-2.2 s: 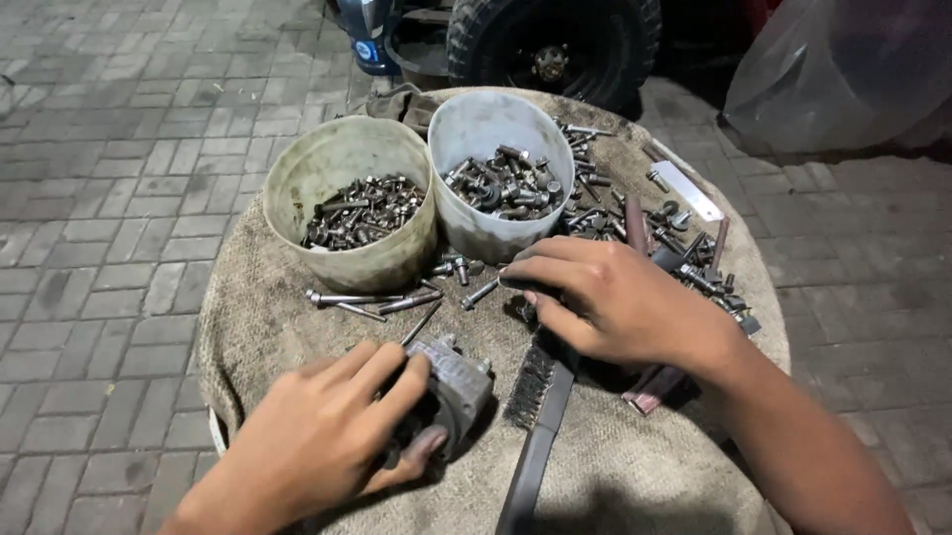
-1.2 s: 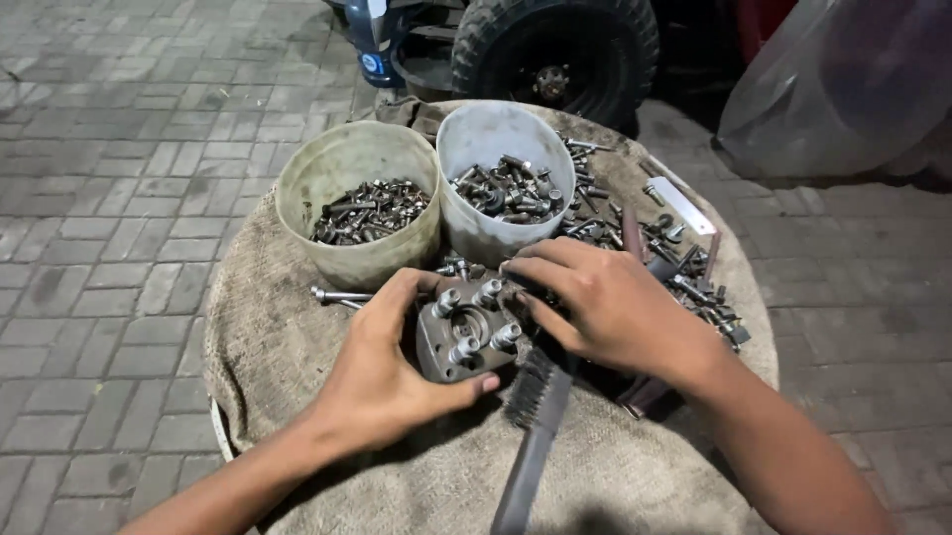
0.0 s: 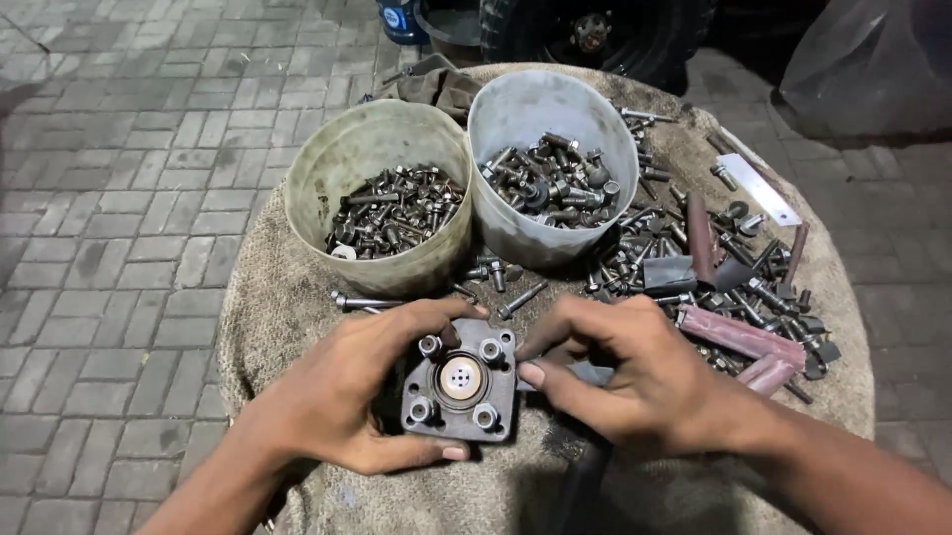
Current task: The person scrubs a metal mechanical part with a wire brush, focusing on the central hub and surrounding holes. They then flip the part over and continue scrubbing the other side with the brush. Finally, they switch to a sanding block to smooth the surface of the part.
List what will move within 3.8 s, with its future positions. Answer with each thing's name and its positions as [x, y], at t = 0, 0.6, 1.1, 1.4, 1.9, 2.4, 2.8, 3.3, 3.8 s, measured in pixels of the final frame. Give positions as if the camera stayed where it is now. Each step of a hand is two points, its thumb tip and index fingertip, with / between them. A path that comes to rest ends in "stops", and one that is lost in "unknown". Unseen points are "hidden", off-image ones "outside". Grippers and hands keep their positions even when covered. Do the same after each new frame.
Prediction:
square metal part with four fittings: [461, 380] [457, 385] [459, 393] [459, 386] [461, 389] [462, 392] [463, 418] [452, 418] [442, 447]
small folded gray sandpaper piece: [586, 373] [554, 405] [557, 414] [566, 377] [565, 371] [564, 365] [563, 360] [543, 367] [543, 367]
left hand: [454, 451]/[466, 312] [445, 452]/[467, 321] [444, 460]/[461, 331] [451, 461]/[459, 318] [445, 456]/[464, 321] [452, 466]/[458, 339] [447, 494]/[437, 384] [462, 481]/[455, 383] outside/[441, 407]
right hand: [522, 373]/[523, 367] [511, 406]/[529, 396] [521, 411]/[524, 423] [533, 377]/[532, 366] [536, 403]/[521, 434] [546, 376]/[522, 395] [552, 381]/[551, 353] [607, 406]/[576, 358] [608, 449]/[543, 397]

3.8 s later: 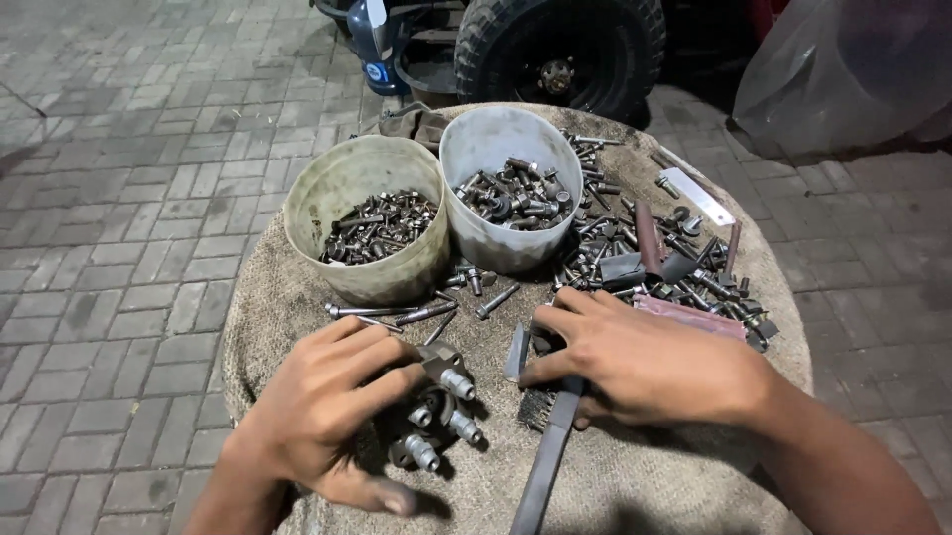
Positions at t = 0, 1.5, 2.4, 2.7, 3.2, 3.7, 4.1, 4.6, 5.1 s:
wire brush with dark gray handle: [550, 440] [508, 390] [592, 412] [567, 423] [569, 418] [522, 461] [512, 420] [509, 365] [530, 348]
reddish-brown sandpaper sheet: hidden [593, 313] [625, 182] [575, 257] [580, 323] [563, 329] [554, 347] [551, 328] [547, 338]
left hand: [414, 518]/[421, 377] [459, 324]/[543, 324] [531, 496]/[508, 491] [536, 487]/[545, 443] [552, 459]/[528, 470] [544, 410]/[508, 376] [559, 401]/[550, 329] [522, 343]/[520, 334] [498, 363]/[548, 343]
right hand: [574, 416]/[515, 377] [619, 341]/[612, 318] [625, 210]/[635, 197] [582, 276]/[568, 256] [570, 324]/[607, 328] [601, 357]/[585, 355] [542, 364]/[566, 373] [565, 339]/[557, 339] [565, 372]/[572, 374]

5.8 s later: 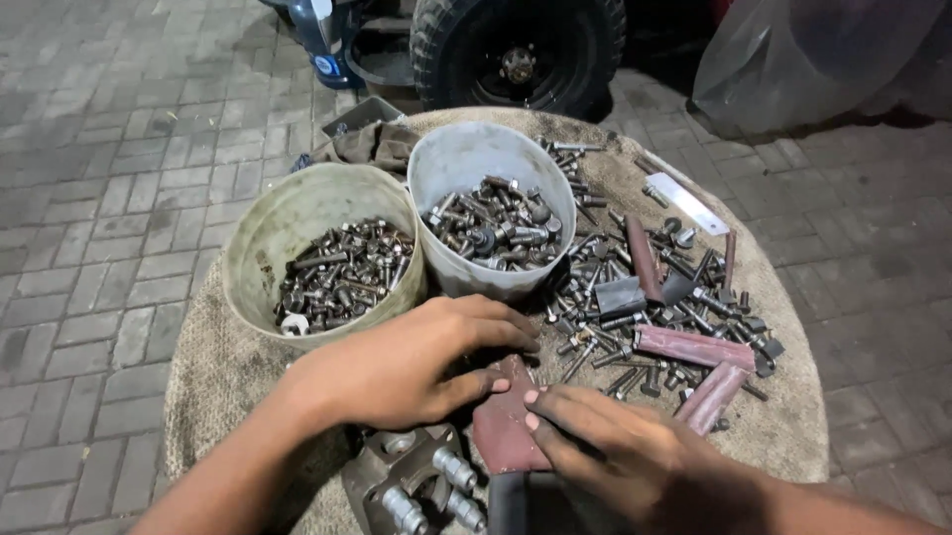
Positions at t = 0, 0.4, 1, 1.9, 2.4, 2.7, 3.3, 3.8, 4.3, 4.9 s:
wire brush with dark gray handle: [507, 490] [508, 465] [531, 441] [568, 444] [568, 494] [563, 484] [556, 457] [535, 461] [565, 444] [552, 459]
reddish-brown sandpaper sheet: [510, 419] [507, 485] [567, 479] [660, 352] [630, 377] [593, 377] [548, 490] [534, 477] [545, 501] [565, 425]
left hand: [504, 378]/[539, 345] [502, 379]/[541, 356] [492, 414]/[541, 351] [563, 515]/[556, 526] [619, 424]/[534, 376] [557, 389]/[557, 343] [496, 519]/[495, 489] [523, 534]/[474, 476] [547, 515]/outside outside
right hand: [565, 472]/[533, 432] outside/[526, 532] [628, 498]/[597, 461] [655, 362]/[668, 325] [632, 385]/[651, 362] [618, 417]/[617, 381] [588, 530]/[588, 529] [597, 525]/[545, 514] [558, 494]/[537, 477] [591, 416]/[543, 387]

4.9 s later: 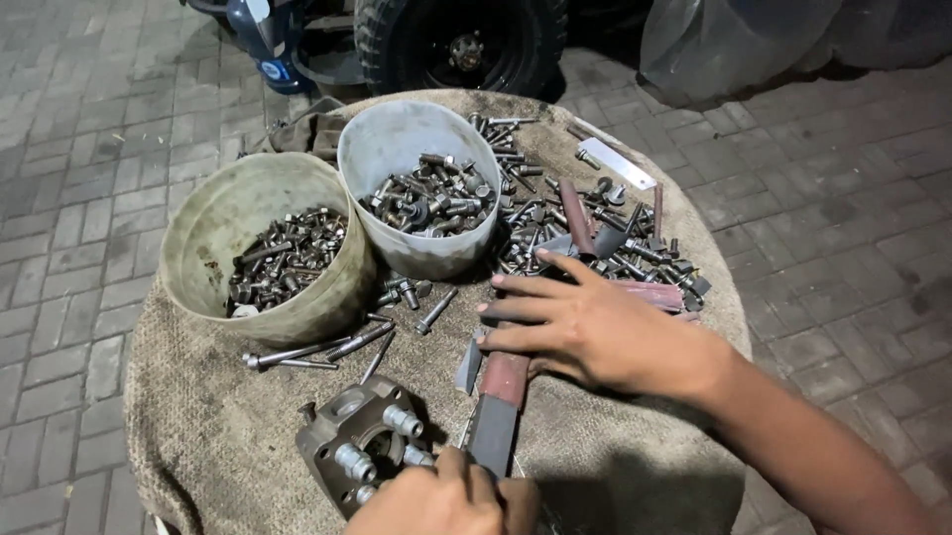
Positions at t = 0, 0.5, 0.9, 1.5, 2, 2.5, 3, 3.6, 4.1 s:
wire brush with dark gray handle: [498, 409] [478, 440] [479, 419] [496, 284] [480, 288] [473, 327] [501, 410] stops
reddish-brown sandpaper sheet: [506, 374] [471, 381] [487, 373] [528, 262] [493, 277] [485, 291] [484, 360] [483, 361] [476, 365]
left hand: [493, 484]/[487, 503] [412, 347]/[390, 340] [443, 368]/[425, 326] [442, 340]/[445, 274] [463, 305]/[461, 262] [448, 317]/[469, 263] [432, 335]/[469, 300] [453, 331]/[459, 288] [431, 329]/[419, 325]
right hand: [529, 363]/[482, 343] [475, 365]/[458, 360] [500, 355]/[472, 333] [556, 273]/[542, 237] [538, 300]/[486, 228] [480, 348]/[472, 237] [481, 383]/[468, 308] [465, 380]/[462, 309] [464, 379]/[456, 303]

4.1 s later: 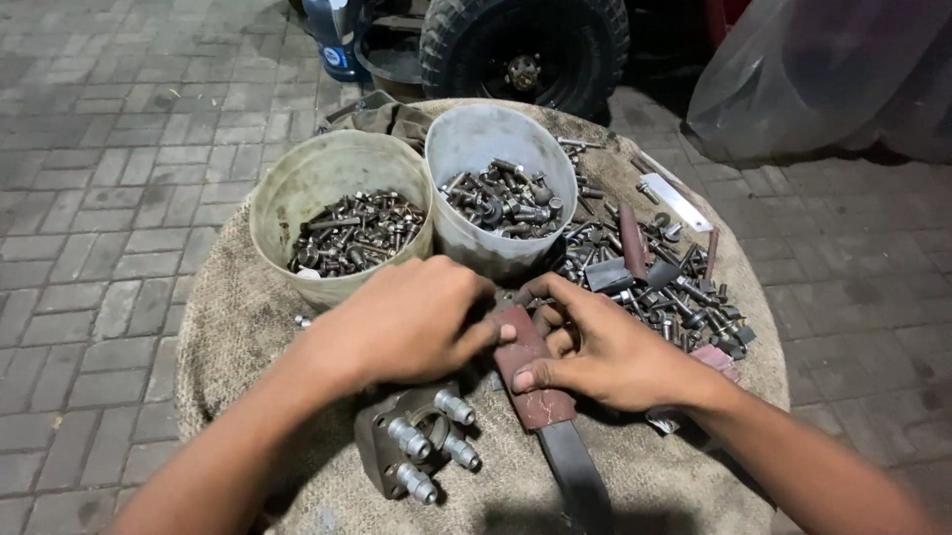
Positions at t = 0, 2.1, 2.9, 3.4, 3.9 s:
left hand: [497, 325]/[479, 319] [518, 324]/[534, 316] stops

